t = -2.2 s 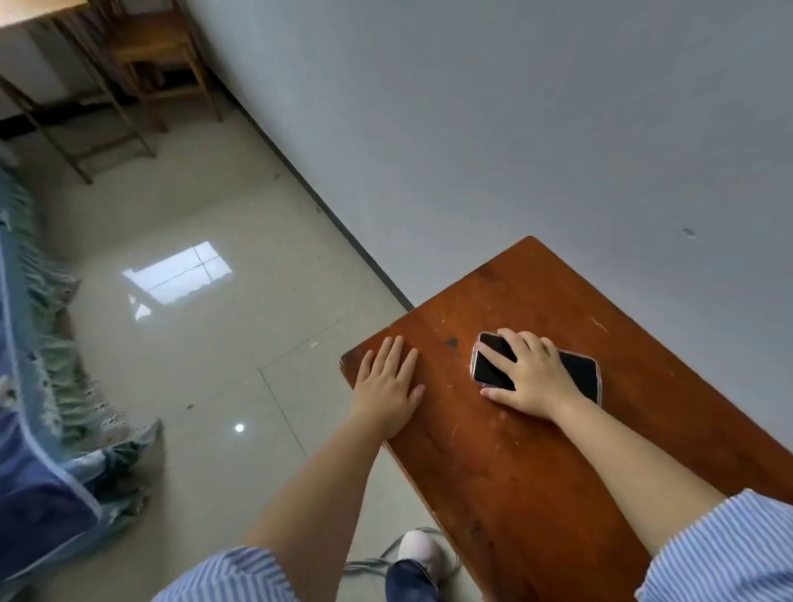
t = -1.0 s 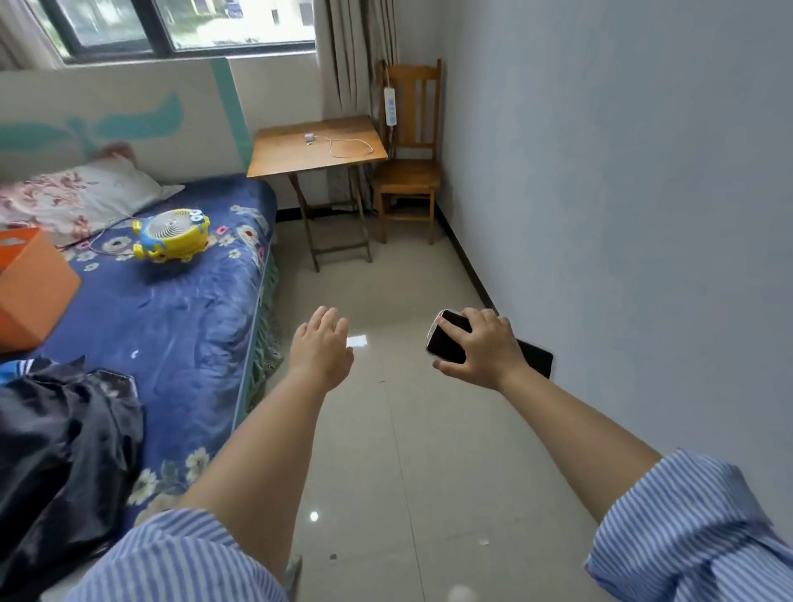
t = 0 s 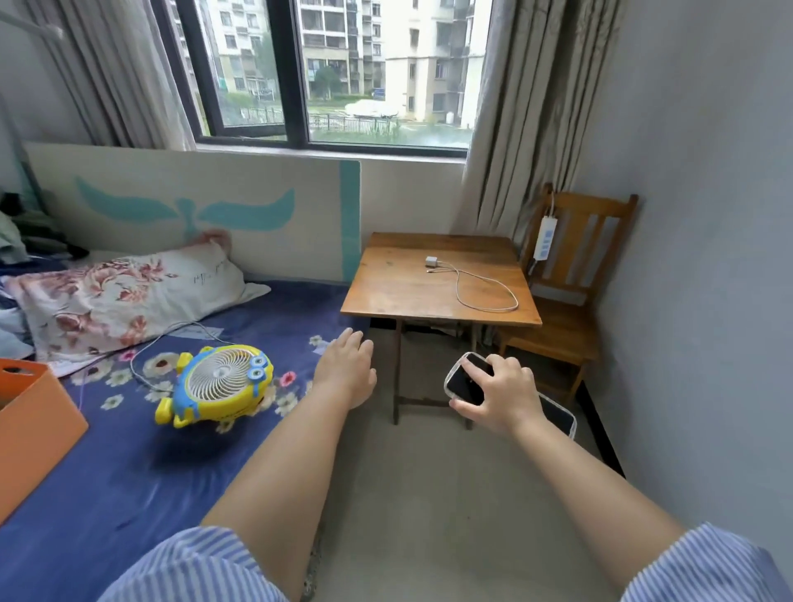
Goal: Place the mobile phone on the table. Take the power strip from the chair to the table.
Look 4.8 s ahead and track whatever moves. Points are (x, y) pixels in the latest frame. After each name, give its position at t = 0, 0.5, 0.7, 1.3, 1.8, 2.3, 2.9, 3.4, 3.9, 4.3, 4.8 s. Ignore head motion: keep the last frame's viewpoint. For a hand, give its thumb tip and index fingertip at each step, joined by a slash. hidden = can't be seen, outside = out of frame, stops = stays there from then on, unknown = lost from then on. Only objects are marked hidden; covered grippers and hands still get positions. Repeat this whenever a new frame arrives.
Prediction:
black smartphone in clear case: (509, 397) (461, 291) (445, 278) (411, 276) (395, 280) (394, 274) stops
left hand: (372, 362)/(367, 337) (379, 270)/(376, 259) (377, 264)/(373, 255) (366, 276)/(361, 274) (370, 290)/(363, 283) (375, 259)/(368, 256) (511, 207)/(506, 203) (562, 197)/(555, 194) (558, 193)/(555, 190) (553, 204)/(547, 205) (549, 207)/(544, 211)
right hand: (449, 398)/(462, 354) (425, 290)/(432, 268) (415, 277)/(420, 259) (388, 273)/(394, 262) (375, 278)/(379, 268) (403, 263)/(403, 257) (536, 211)/(540, 207) (598, 204)/(599, 202) (590, 190)/(590, 193) (574, 197)/(571, 197) (568, 210)/(572, 202)

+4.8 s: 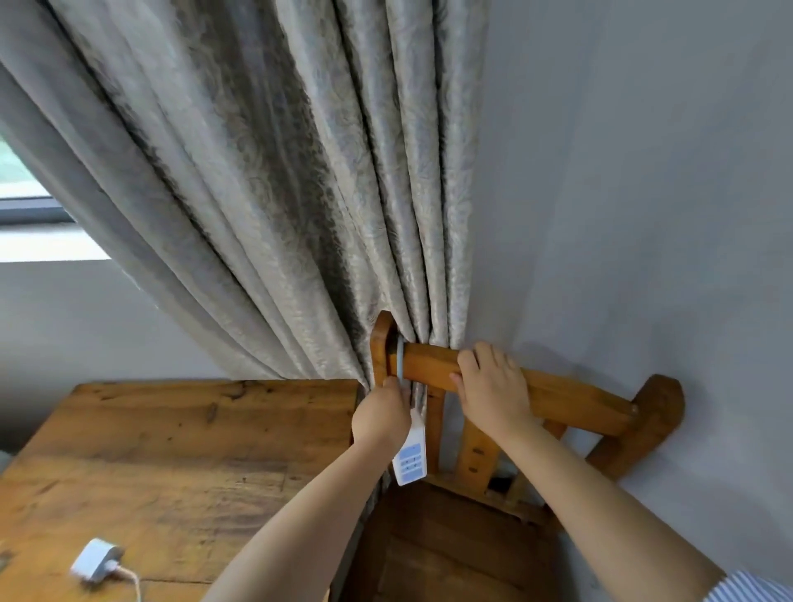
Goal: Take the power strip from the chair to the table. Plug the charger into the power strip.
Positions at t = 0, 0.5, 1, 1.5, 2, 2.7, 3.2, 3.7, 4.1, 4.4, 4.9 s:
white power strip: (410, 447) (365, 434) (279, 484) (132, 574) (183, 481) (194, 470) (180, 473) stops
white charger plug: (97, 560) (97, 560) (97, 560) (97, 560) (97, 560) (97, 560) (97, 560) (97, 560) (87, 560) (130, 540) (182, 471)
left hand: (402, 386)/(394, 389) (369, 316)/(362, 331) (279, 364)/(275, 371) (150, 483)/(155, 475) (191, 512)/(220, 484) (193, 496)/(208, 462) (107, 582)/(115, 569) outside outside outside (132, 577)/(121, 547)
right hand: (459, 398)/(467, 380) (461, 395)/(468, 383) (454, 411)/(449, 389) (237, 476)/(242, 471) (283, 523)/(293, 523) (292, 474)/(289, 461) (219, 536)/(217, 526) (105, 583)/(119, 545) (80, 583)/(97, 555) (121, 560)/(135, 528) (178, 478)/(188, 457)

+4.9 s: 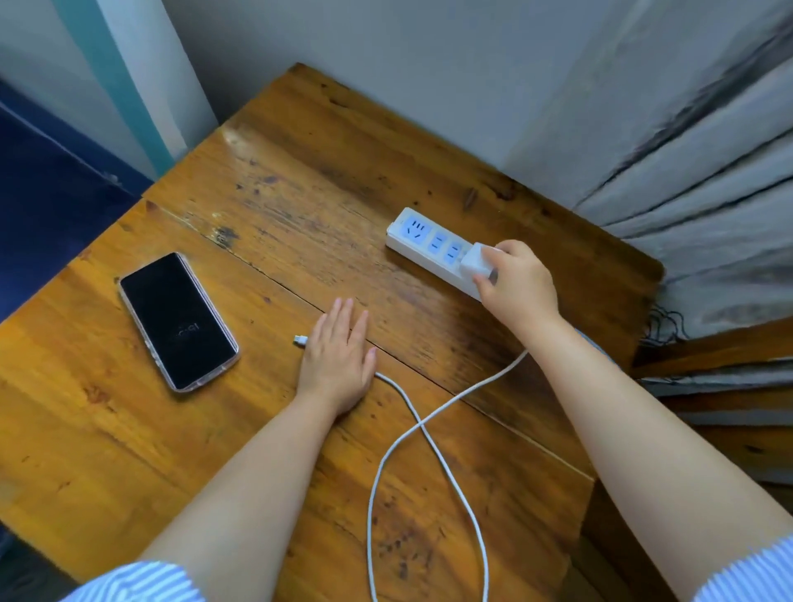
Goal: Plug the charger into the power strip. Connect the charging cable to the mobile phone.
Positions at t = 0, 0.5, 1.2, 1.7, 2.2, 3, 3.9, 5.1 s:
black smartphone in clear case: (178, 323) (178, 323) (178, 323) (178, 323) (178, 323) (170, 323) (198, 311) (227, 366)
white charger plug: (478, 262) (461, 250) hidden hidden (457, 233) (455, 244) stops
white charging cable: (420, 425) (418, 407) (411, 393) (409, 391) (409, 391) (408, 398) (400, 433) (404, 427)
left hand: (374, 340)/(361, 300) (374, 339)/(361, 299) (370, 346)/(360, 308) (371, 336)/(362, 299) (355, 333)/(355, 304) (147, 343)/(191, 294) (225, 352)/(222, 307) (207, 419)/(243, 353)
right hand: (476, 269)/(486, 249) (461, 249)/(469, 243) (451, 239)/(448, 235) (441, 245)/(443, 230) (452, 268)/(453, 241) (312, 361)/(312, 342) (311, 394)/(310, 379) (293, 371)/(297, 362)

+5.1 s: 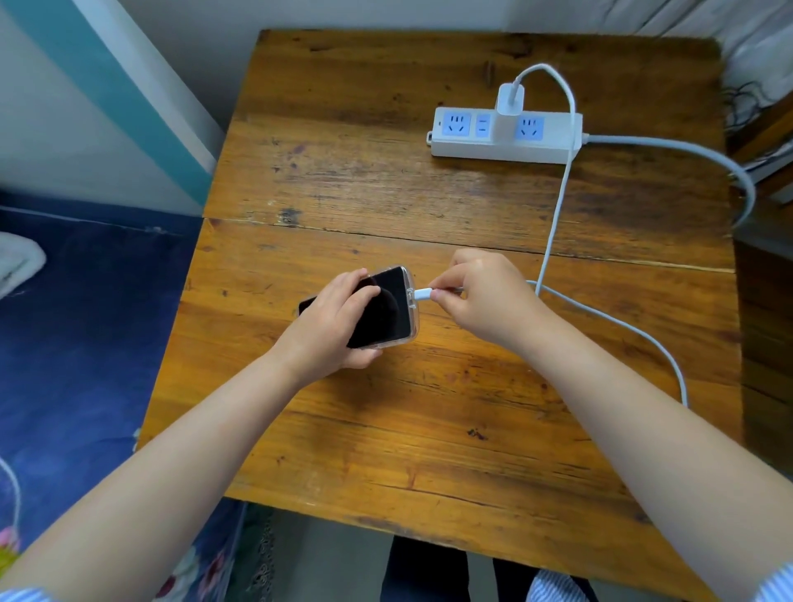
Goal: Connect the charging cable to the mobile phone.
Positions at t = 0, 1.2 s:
black smartphone in clear case: (359, 312) (334, 307)
white charging cable: (541, 287) (526, 302)
left hand: (361, 364)/(362, 299) (356, 339)/(366, 280)
right hand: (425, 280)/(421, 276) (430, 309)/(421, 292)

